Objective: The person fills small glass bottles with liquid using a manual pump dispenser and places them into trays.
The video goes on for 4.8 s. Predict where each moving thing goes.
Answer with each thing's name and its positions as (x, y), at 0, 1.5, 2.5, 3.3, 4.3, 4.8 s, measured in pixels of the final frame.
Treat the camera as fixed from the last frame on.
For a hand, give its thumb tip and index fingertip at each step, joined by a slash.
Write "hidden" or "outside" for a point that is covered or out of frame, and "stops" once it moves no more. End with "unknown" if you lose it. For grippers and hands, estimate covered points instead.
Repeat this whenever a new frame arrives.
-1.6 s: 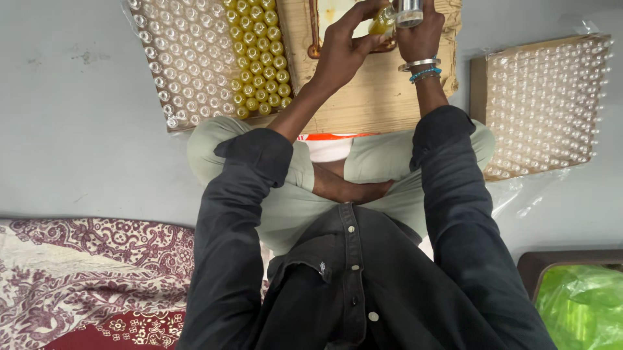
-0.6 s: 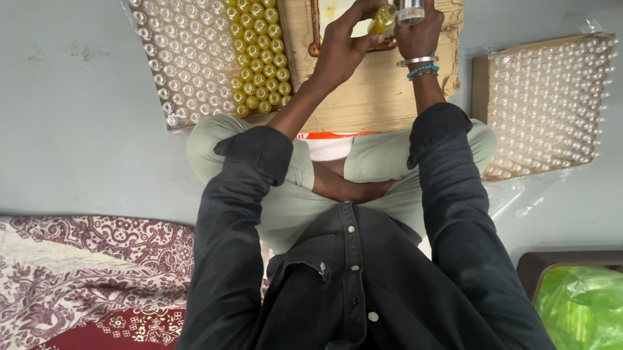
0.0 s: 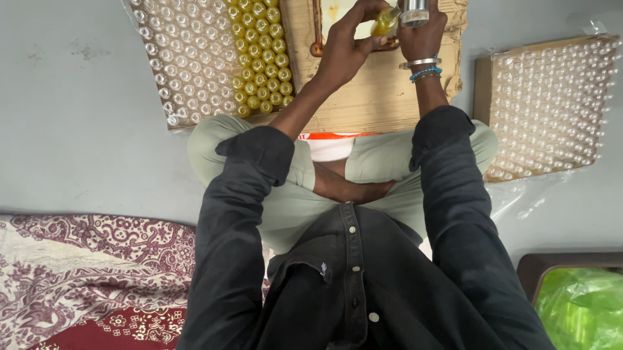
small glass bottle: (386, 22) (386, 26) (382, 26) (365, 45) (238, 56) (241, 61)
left hand: (382, 38)/(386, 7) (383, 43)/(383, 14) (381, 42)/(381, 14) (369, 56)/(369, 32) (247, 68)/(233, 49) (240, 72)/(237, 53)
right hand: (402, 13)/outside (404, 17)/(422, 8) (403, 17)/(420, 9) (409, 78)/(419, 72) (397, 91)/(403, 85) (394, 92)/(400, 86)

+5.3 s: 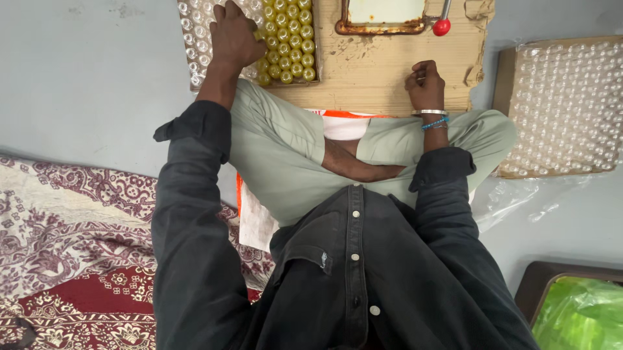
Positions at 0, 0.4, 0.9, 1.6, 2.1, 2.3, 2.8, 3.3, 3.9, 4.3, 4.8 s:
small glass bottle: hidden hidden (260, 10) (388, 12) outside outside outside outside outside stops
pump lever with red knob: (441, 27) (441, 27) (441, 27) (441, 27) (442, 10) (441, 10) outside outside hidden hidden hidden
left hand: (259, 44)/(252, 32) (258, 19)/(247, 13) (268, 23)/(257, 9) (395, 26)/outside (404, 12)/outside (403, 5)/outside (405, 0)/outside outside (403, 2)/outside stops
right hand: (412, 77)/(417, 70) (412, 77)/(417, 70) (396, 79)/(409, 62) (434, 31)/(454, 11) (423, 9)/outside (422, 7)/outside outside outside outside outside outside

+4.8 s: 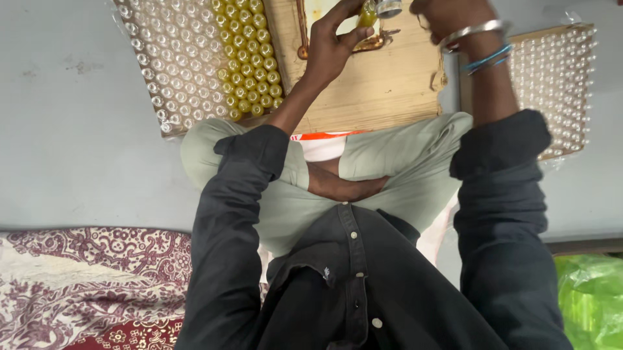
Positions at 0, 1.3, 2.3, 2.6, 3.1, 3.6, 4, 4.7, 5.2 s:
small glass bottle: (368, 15) (368, 20) (366, 21) (366, 22) (366, 22) (361, 30) (361, 29) (271, 17) (220, 37)
pump lever with red knob: hidden (408, 22) (408, 23) (407, 24) (411, 27) (415, 48) stops
left hand: (370, 31)/outside (371, 31)/(366, 7) (369, 34)/(364, 6) (369, 34)/(364, 8) (368, 37)/(362, 9) (364, 44)/(358, 15) (363, 47)/(358, 18) (278, 25)/(267, 7) (226, 43)/(207, 37)
right hand: (428, 16)/(427, 5) (397, 17)/(403, 22) (396, 17)/(400, 21) (394, 16)/(399, 23) (397, 21)/(404, 20) (385, 83)/(394, 78) (380, 85)/(388, 82) (383, 88)/(389, 85) (382, 90)/(387, 88)

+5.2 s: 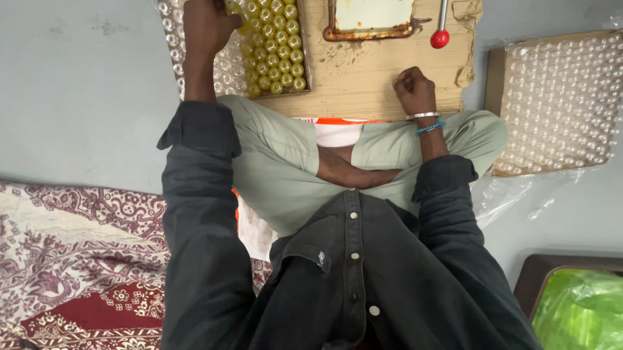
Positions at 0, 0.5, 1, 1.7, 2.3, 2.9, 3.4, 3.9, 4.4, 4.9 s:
small glass bottle: (235, 11) (238, 31) hidden hidden hidden hidden hidden hidden hidden hidden
small glass bottle: hidden hidden hidden (320, 65) (383, 29) outside outside stops
pump lever with red knob: (440, 39) (440, 39) (440, 39) (440, 39) (440, 39) (437, 14) hidden hidden hidden hidden
left hand: (240, 18)/(221, 10) (238, 38)/(237, 24) (236, 15)/(230, 9) (319, 73)/(316, 58) (387, 44)/(388, 14) (394, 15)/outside outside unknown
right hand: (397, 80)/(402, 79) (392, 82)/(399, 80) (394, 84)/(399, 80) (356, 89)/(372, 62) (384, 60)/(396, 37) (420, 1)/outside outside unknown

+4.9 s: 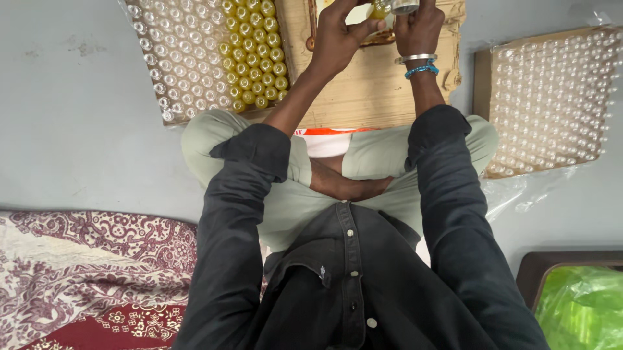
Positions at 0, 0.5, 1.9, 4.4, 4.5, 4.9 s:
small glass bottle: hidden hidden hidden hidden (227, 10) (370, 63)
left hand: (380, 21)/outside (382, 22)/outside (375, 38)/(371, 6) unknown
right hand: (404, 3)/(413, 2) (402, 3)/(412, 5) (403, 63)/(423, 52) (386, 94)/(392, 86) (383, 90)/(389, 80) (360, 72)/(365, 49)

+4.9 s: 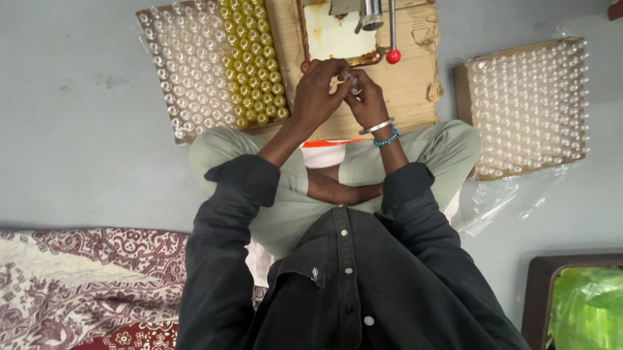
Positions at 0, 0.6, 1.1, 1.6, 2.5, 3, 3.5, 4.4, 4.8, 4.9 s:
small glass bottle: (350, 82) (343, 46) (350, 40) (349, 31) (353, 33) stops
left hand: (351, 81)/(344, 63) (354, 59)/(347, 34) (356, 57)/(350, 23) (353, 43)/(353, 7) (356, 45)/(353, 12) (356, 47)/(354, 15) (358, 48)/(354, 16) (357, 53)/(354, 20) stops
right hand: (344, 91)/(347, 70) (388, 51)/(400, 38) (372, 42)/(385, 32) unknown

